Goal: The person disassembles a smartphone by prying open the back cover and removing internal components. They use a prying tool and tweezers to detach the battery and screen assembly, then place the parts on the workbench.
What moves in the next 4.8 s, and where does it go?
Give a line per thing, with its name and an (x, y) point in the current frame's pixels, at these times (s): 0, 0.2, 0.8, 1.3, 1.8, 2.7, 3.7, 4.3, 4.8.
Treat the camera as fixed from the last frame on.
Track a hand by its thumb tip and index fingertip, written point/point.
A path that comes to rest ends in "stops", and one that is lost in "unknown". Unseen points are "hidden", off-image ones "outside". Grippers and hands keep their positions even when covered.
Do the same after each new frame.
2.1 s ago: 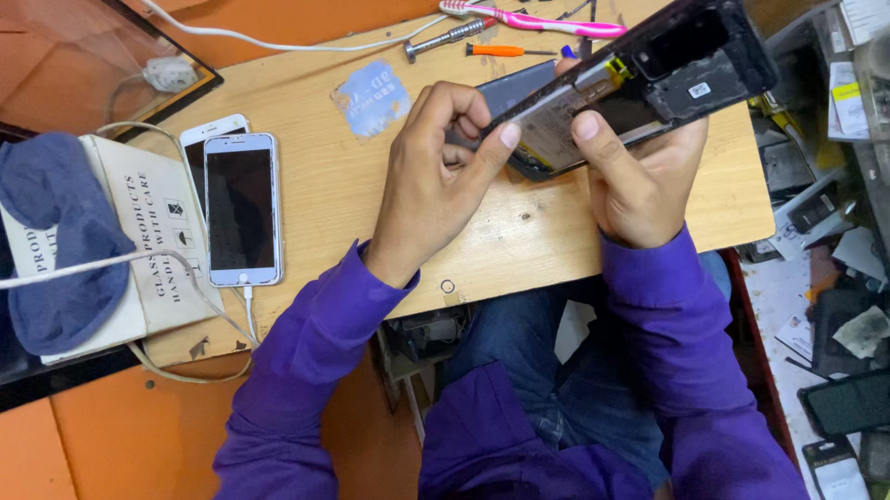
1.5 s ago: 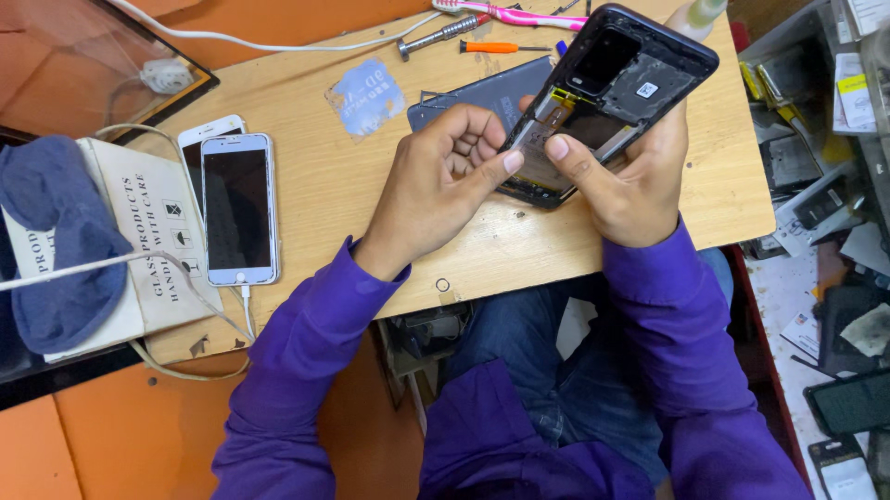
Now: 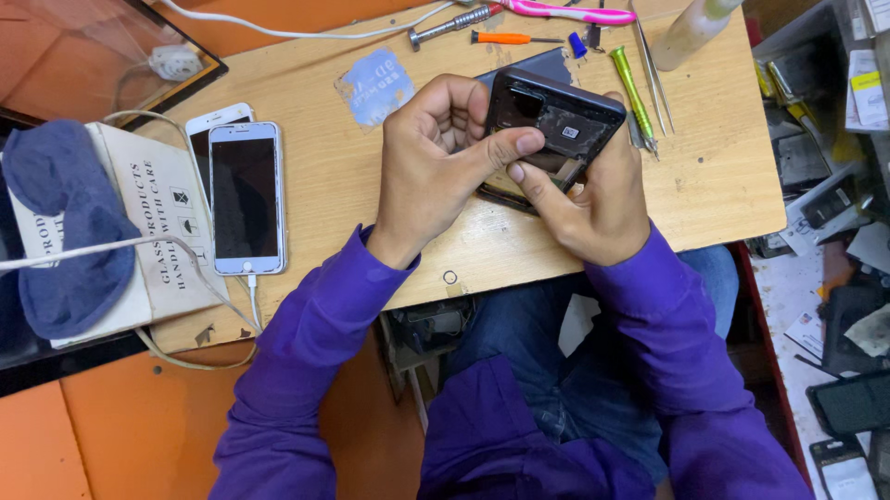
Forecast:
smartphone body with battery and circuit board: (545, 146) (545, 146) (530, 151) (531, 149) (539, 144) (554, 131) (556, 129) (553, 131) (550, 136)
black phone midframe: (548, 139) (548, 139) (531, 144) (533, 143) (539, 138) (554, 124) stops
left hand: (527, 138)/(497, 117) (530, 140)/(495, 116) (518, 129)/(482, 98) (524, 110)/(481, 80) (528, 108)/(481, 60) (553, 94)/(521, 34) (568, 95)/(552, 37) unknown
right hand: (518, 168)/(555, 115) (519, 168)/(554, 113) (511, 173)/(542, 110) (513, 170)/(544, 92) (523, 161)/(557, 79) (536, 152)/(564, 56) (541, 152)/(567, 57) (537, 152)/(549, 83) (537, 157)/(541, 94)

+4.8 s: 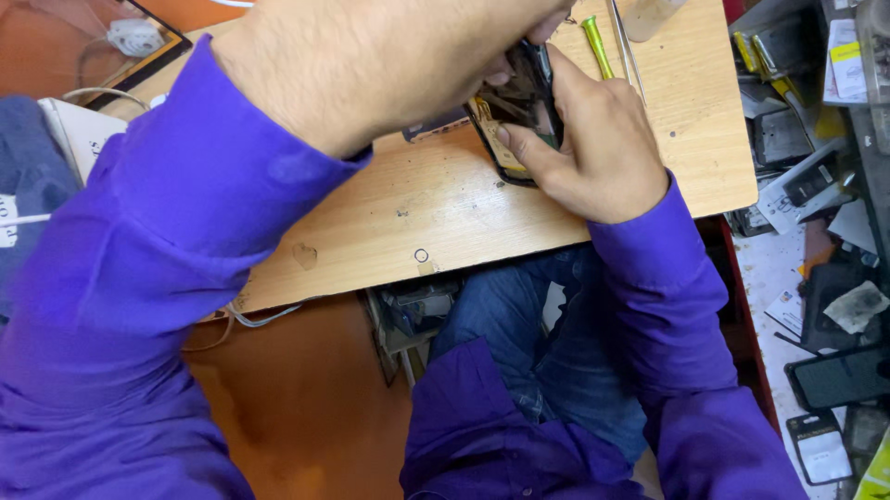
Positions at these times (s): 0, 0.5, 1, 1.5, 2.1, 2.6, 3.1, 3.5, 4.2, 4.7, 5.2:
smartphone body with battery and circuit board: (517, 111) (545, 96) (530, 70) (555, 71) (573, 89) (568, 87) (558, 92) (550, 90) (540, 94) (539, 97) (550, 144)
black phone midframe: (520, 100) (548, 88) (530, 56) (546, 56) (546, 56) (552, 60) (537, 58) (519, 59) (477, 54) (468, 70) (513, 86)
right hand: (505, 133)/(506, 66) (529, 105)/(543, 30) (582, 75)/(534, 32) (589, 89)/(537, 42) (572, 107)/(536, 43) (599, 99)/(550, 34) (589, 90)/(541, 49) (582, 83)/(531, 55) (586, 88)/(533, 57) (585, 95)/(527, 73) (590, 151)/(546, 119)

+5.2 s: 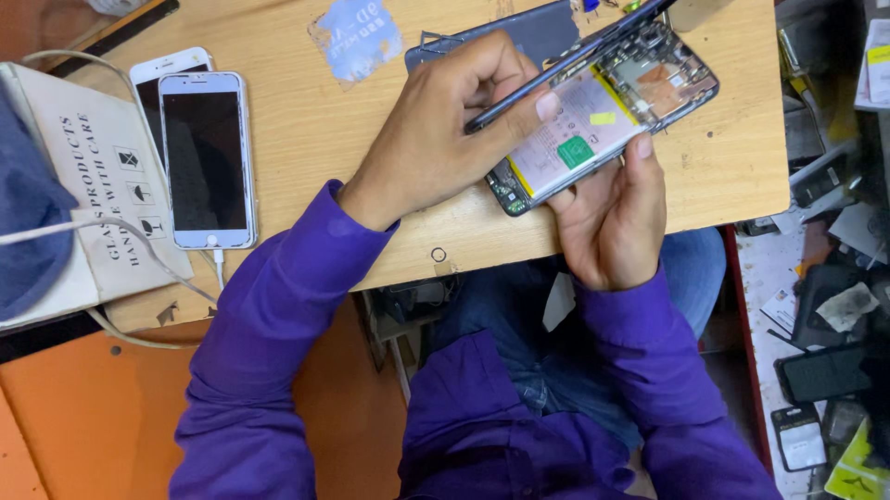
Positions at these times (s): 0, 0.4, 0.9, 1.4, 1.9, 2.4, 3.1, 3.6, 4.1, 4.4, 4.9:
smartphone body with battery and circuit board: (601, 122) (594, 163) (589, 170) (579, 174) (566, 178) (563, 163) stops
black phone midframe: (584, 53) (600, 97) (596, 108) (577, 98) (577, 103) (584, 97) (562, 101) (582, 88) (583, 90) (582, 93) (582, 97)
left hand: (548, 105)/(504, 105) (553, 133)/(522, 112) (522, 140)/(537, 100) (517, 154)/(526, 117) (508, 144)/(525, 120) (483, 157)/(512, 111) (478, 158)/(489, 139) (483, 146)/(497, 130) (483, 147)/(498, 134) (482, 149)/(496, 137) (483, 155)/(495, 140)
right hand: (654, 136)/(598, 93) (635, 184)/(610, 141) (622, 194)/(602, 155) (587, 212)/(665, 143) (582, 212)/(641, 152) (512, 167)/(522, 155) (531, 6)/outside (673, 137)/(633, 112) (668, 156)/(617, 129) (666, 148)/(614, 127) (672, 141)/(617, 132)

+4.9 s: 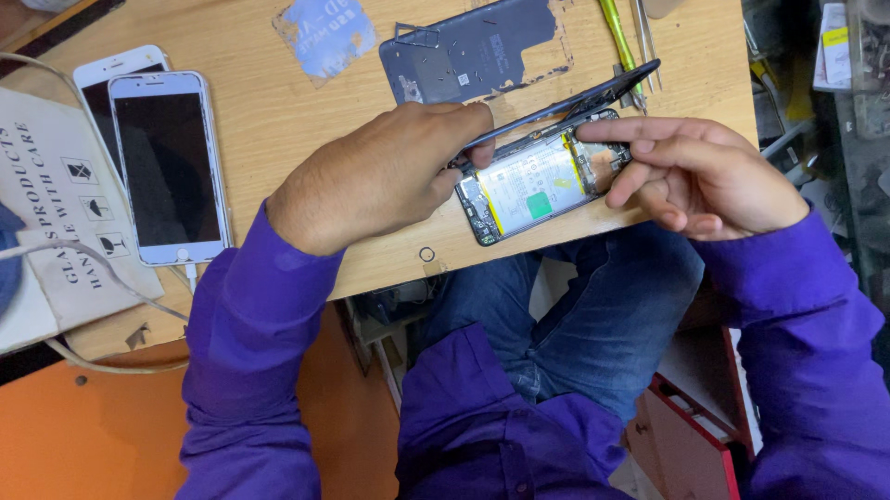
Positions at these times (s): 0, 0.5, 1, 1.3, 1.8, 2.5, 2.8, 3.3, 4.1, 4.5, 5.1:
black phone midframe: (560, 108) (559, 108) (557, 108) (561, 107) (559, 111) (552, 89) (576, 78) (505, 51) (480, 63) (505, 51) (505, 51)
metal tweezers: (647, 39) (647, 39) (647, 39) (647, 39) (647, 39) (647, 39) (647, 39) (647, 39) (647, 39) (647, 39) (681, 40)
left hand: (460, 169)/(472, 152) (471, 171)/(470, 148) (475, 190)/(466, 152) (478, 185)/(467, 151) (468, 168)/(457, 152) (458, 141)/(450, 124) (470, 128)/(462, 109) (447, 91)/(418, 77) (424, 108)/(399, 81) (482, 145)/(473, 117) (524, 230)/(531, 191)
right hand: (648, 149)/(592, 138) (641, 166)/(590, 139) (651, 156)/(589, 138) (667, 149)/(604, 131) (657, 87)/(652, 61) (668, 54)/(663, 42) (707, 52)/(713, 28) (648, 22)/(656, 6) (590, 69)/(583, 48) (659, 173)/(662, 164) (677, 66)/(674, 55)

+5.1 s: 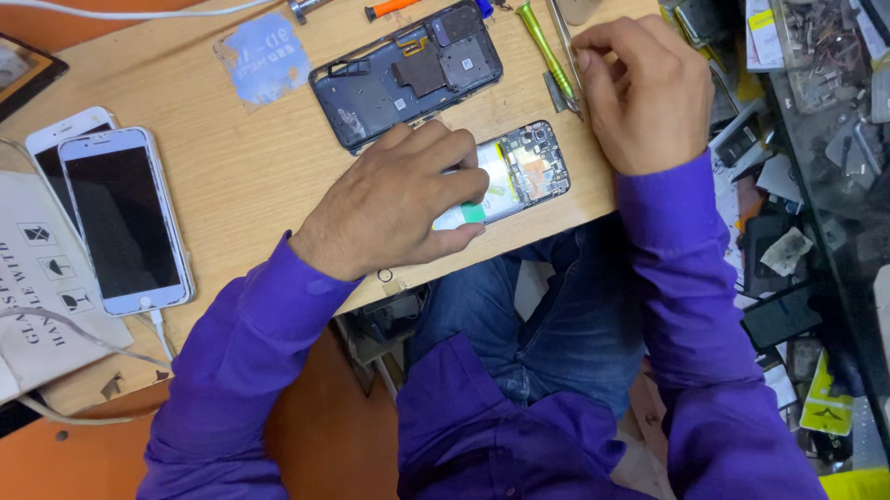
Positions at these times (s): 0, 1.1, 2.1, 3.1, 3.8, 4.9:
smartphone body with battery and circuit board: (494, 179) (477, 186) stops
metal tweezers: (566, 44) (607, 219) (575, 253) (572, 257) (550, 264) (542, 264)
left hand: (474, 234)/(473, 197) (463, 235)/(489, 197) (464, 232)/(486, 195) (471, 236)/(482, 194) (488, 252)/(494, 190) (485, 251)/(493, 196)
right hand: (594, 59)/(588, 49) (607, 231)/(628, 217) (552, 249)/(595, 254) (546, 255)/(592, 260) (526, 252)/(565, 268) (519, 249)/(553, 269)

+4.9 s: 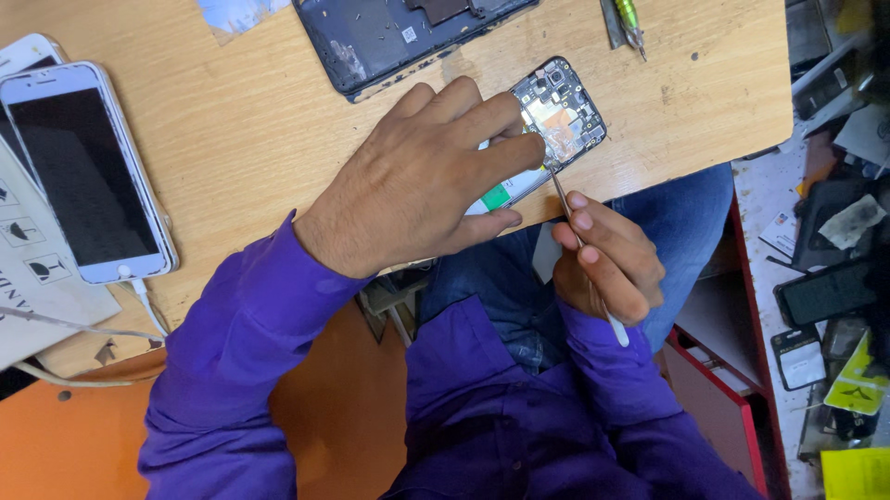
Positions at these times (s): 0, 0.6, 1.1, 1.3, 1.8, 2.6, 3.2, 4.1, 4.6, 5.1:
smartphone body with battery and circuit board: (512, 150) (523, 145) (536, 134) (538, 138) (534, 143) (509, 159) (501, 160) (495, 159) (487, 172) (487, 172)
metal tweezers: (590, 258) (594, 250) (711, 220) (597, 211) (589, 219) (588, 221) (591, 217) (571, 208) (646, 207) (665, 106)
clear plastic film: hidden hidden hidden hidden (545, 136) (540, 127) (536, 118) (533, 108) (540, 74) (560, 125)
left hand: (515, 223)/(532, 158) (536, 176)/(533, 154) (528, 167)/(523, 154) (528, 167)/(525, 151) (521, 156)/(516, 141) (519, 139)/(507, 131) (515, 130)/(504, 117) (506, 105)/(492, 96) (503, 80)/(491, 85) (531, 126)/(515, 120)
right hand: (556, 222)/(596, 250) (554, 219)/(602, 244) (662, 182)/(674, 168) (601, 186)/(587, 160) (587, 191)/(575, 168) (585, 193)/(574, 171) (584, 190)/(573, 170) (553, 199)/(528, 165) (590, 177)/(593, 146) (604, 131)/(613, 131)

